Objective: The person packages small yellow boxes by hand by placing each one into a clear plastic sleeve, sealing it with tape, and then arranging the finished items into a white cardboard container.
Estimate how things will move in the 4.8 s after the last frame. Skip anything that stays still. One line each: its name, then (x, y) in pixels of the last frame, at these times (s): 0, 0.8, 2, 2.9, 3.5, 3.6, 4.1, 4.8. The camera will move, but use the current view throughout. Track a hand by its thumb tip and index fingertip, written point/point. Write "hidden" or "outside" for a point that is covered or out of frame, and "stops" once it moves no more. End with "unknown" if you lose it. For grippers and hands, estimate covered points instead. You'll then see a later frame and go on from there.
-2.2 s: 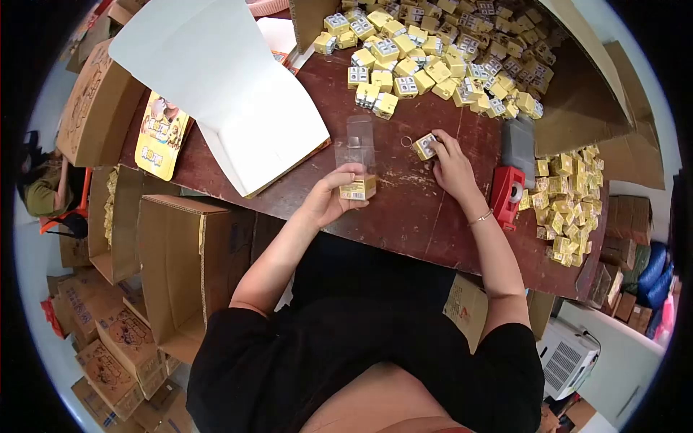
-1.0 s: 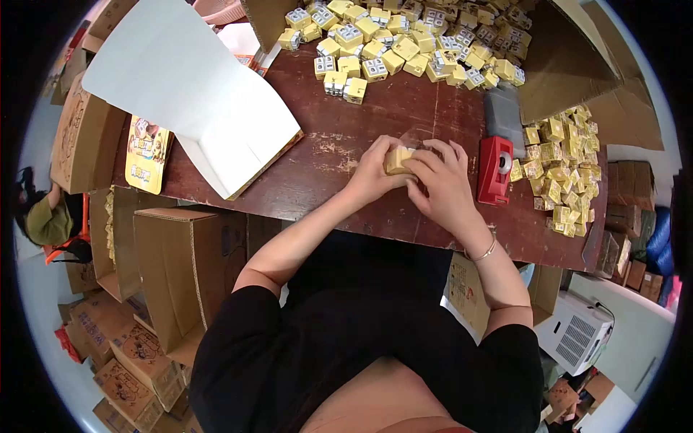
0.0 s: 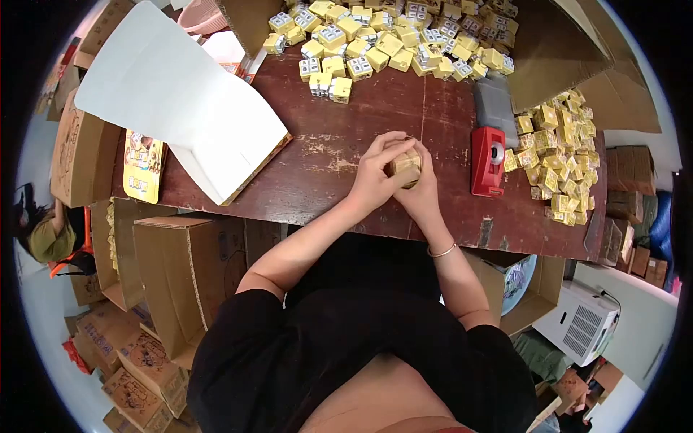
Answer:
clear plastic sleeve: (405, 168) (464, 186) (489, 210) (491, 196) (484, 202) (485, 199) (488, 203) (476, 184)
small yellow printed box: hidden hidden hidden hidden (478, 193) (480, 189) (488, 203) (477, 184)
yellow keychain cube with buttons: (405, 166) (465, 186) (491, 211) (493, 196) (491, 213) (488, 213) hidden hidden
left hand: (411, 166)/(415, 142) (456, 177)/(467, 161) (474, 225)/(485, 201) (470, 193)/(487, 176) (473, 210)/(473, 180) (473, 202)/(473, 174) (472, 218)/(487, 194) (457, 189)/(470, 164)
right hand: (385, 181)/(413, 140) (428, 185)/(460, 152) (504, 196)/(503, 193) (476, 207)/(470, 204) (475, 215)/(481, 197) (486, 215)/(485, 206) (501, 183)/(499, 179) (482, 201)/(478, 204)

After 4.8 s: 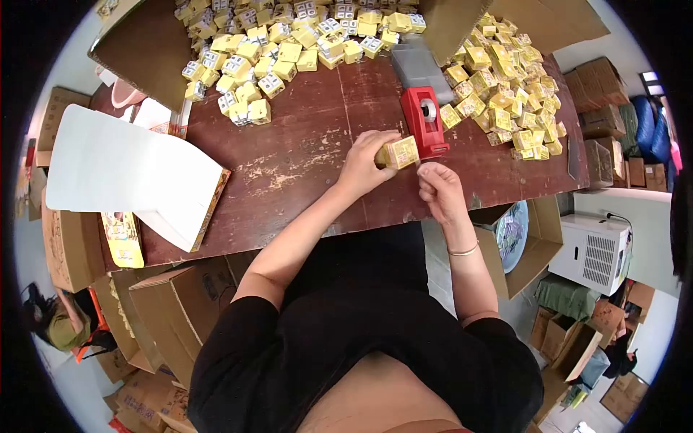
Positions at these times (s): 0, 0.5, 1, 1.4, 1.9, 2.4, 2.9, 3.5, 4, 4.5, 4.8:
clear plastic sleeve: (398, 154) (341, 171) (170, 168) (173, 148) stops
small yellow printed box: (402, 153) (341, 158) (180, 168) (180, 151) stops
yellow keychain cube with buttons: hidden (342, 188) (164, 168) (170, 147) stops
clear plastic sleeve: hidden hidden hidden hidden hidden (409, 63) (334, 130) (333, 137) (357, 158) (371, 182) (375, 181)
left hand: (394, 164)/(397, 135) (329, 168)/(340, 156) (176, 174)/(153, 169) (182, 158)/(168, 159) (172, 164)/(160, 164) (333, 108)/(333, 94) (339, 138)/(352, 132) (327, 144)/(310, 118) (360, 168)/(348, 150) (363, 168)/(375, 149) (367, 161)/(378, 143)
right hand: (423, 167)/(419, 172) (341, 172)/(341, 149) (329, 258)/(320, 283) (485, 420)/(410, 379) (400, 62)/(419, 57) (412, 63)/(422, 64) (364, 162)/(358, 120) (353, 151)/(354, 129) (369, 158)/(364, 128) (358, 193)/(357, 160) (365, 192)/(363, 151)

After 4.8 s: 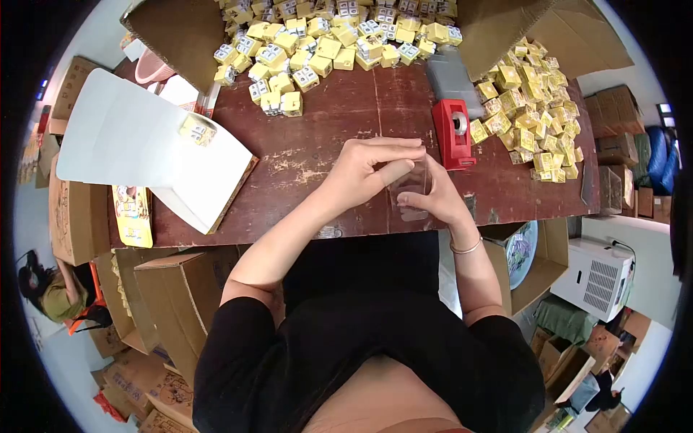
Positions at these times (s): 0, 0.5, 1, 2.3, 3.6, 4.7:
clear plastic sleeve: (410, 187) (434, 183) (434, 141) (345, 167) (273, 170) (351, 169)
small yellow printed box: hidden hidden hidden (365, 154) (283, 187) hidden
yellow keychain cube with buttons: hidden hidden hidden hidden (344, 144) (351, 168)
left hand: (406, 167)/(419, 151) (423, 186)/(442, 173) (445, 157)/(445, 132) (353, 189)/(338, 152) (273, 176)/(284, 167) (363, 183)/(341, 148)
right hand: (398, 197)/(399, 156) (424, 197)/(426, 149) (465, 171)/(474, 148) (373, 165)/(361, 135) (346, 157)/(335, 125) (375, 161)/(375, 160)

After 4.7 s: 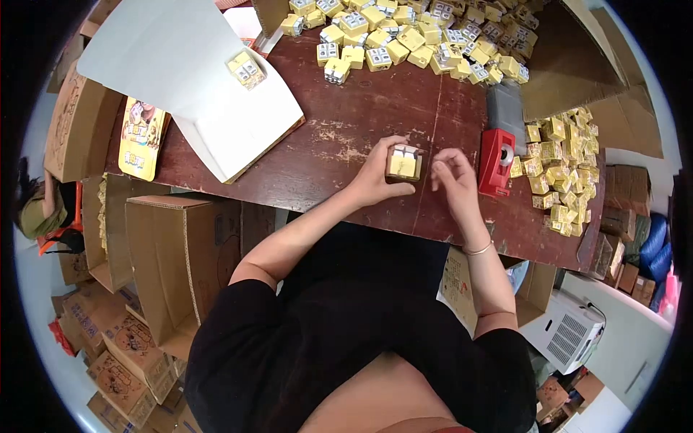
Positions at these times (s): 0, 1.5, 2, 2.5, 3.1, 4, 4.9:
clear plastic sleeve: (404, 163) (462, 190) (475, 199) (486, 202) (493, 209) (479, 192) (494, 195)
yellow keychain cube with buttons: (404, 162) (464, 190) (477, 199) (488, 200) (495, 209) (483, 191) hidden
left hand: (410, 181)/(402, 139) (467, 179)/(472, 168) (476, 187)/(482, 177) (479, 216)/(486, 175) (477, 224)/(493, 199) (471, 203)/(481, 176) (484, 212)/(495, 187)
right hand: (433, 164)/(432, 163) (429, 190)/(463, 161) (445, 201)/(474, 173) (462, 215)/(489, 187) (511, 196)/(509, 196) (478, 198)/(476, 196) (509, 190)/(509, 189)

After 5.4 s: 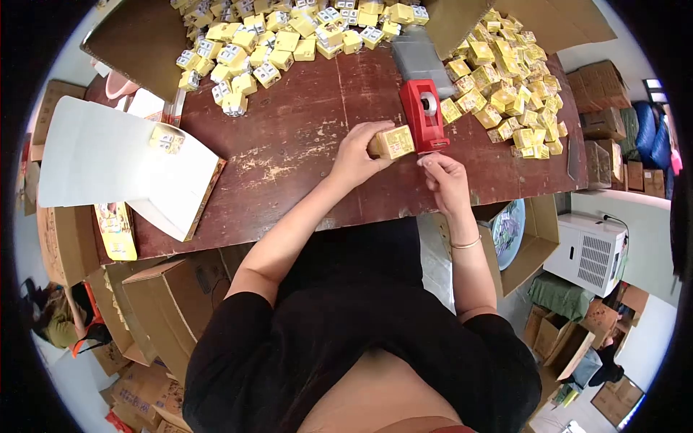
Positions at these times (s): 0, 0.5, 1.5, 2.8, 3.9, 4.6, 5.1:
clear plastic sleeve: (391, 144) (329, 163) (162, 149) stops
small yellow printed box: (395, 142) (323, 154) (165, 155) stops
yellow keychain cube with buttons: hidden (332, 182) (159, 148) stops
clear plastic sleeve: hidden hidden (411, 51) (315, 151) (318, 135) (360, 178) (390, 181)
left hand: (391, 157)/(389, 126) (332, 179)/(326, 154) (167, 161)/(157, 161) (323, 163)/(320, 151) (313, 154)/(302, 122) (348, 154)/(352, 125) (390, 155)/(401, 143)
right hand: (426, 159)/(421, 160) (326, 161)/(329, 142) (406, 64)/(421, 62) (336, 177)/(318, 119) (331, 145)/(335, 114) (350, 183)/(344, 152) (381, 192)/(381, 154)

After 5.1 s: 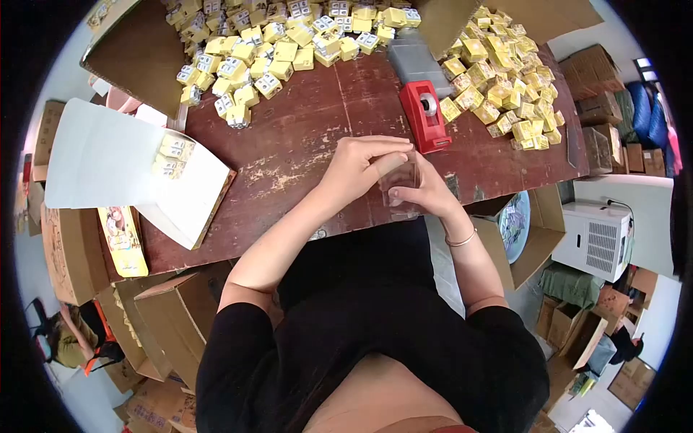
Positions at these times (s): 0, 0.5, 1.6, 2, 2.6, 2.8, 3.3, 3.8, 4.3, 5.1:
clear plastic sleeve: (398, 182) (412, 201) (341, 137) (319, 141) (331, 159) (348, 166) (340, 163) (314, 156) (284, 164) (319, 182)
small yellow printed box: hidden hidden hidden (429, 104) (374, 129) (353, 140) (339, 162) (305, 179) (292, 187) (313, 194)
yellow keychain cube with buttons: hidden hidden hidden hidden hidden hidden hidden (342, 45) (339, 102) (346, 125)
left hand: (397, 156)/(406, 144) (421, 185)/(435, 168) (351, 147)/(352, 137) (327, 149)/(330, 139) (341, 180)/(334, 158) (350, 190)/(343, 160) (342, 173)/(328, 151) (303, 170)/(300, 155) (269, 161)/(298, 157) (327, 183)/(316, 169)
right hand: (390, 193)/(387, 156) (411, 199)/(411, 157) (491, 85)/(506, 73) (443, 102)/(437, 95) (376, 140)/(375, 111) (362, 148)/(350, 121) (362, 168)/(352, 149) (336, 56)/(336, 40) (345, 108)/(337, 90) (361, 133)/(337, 115)

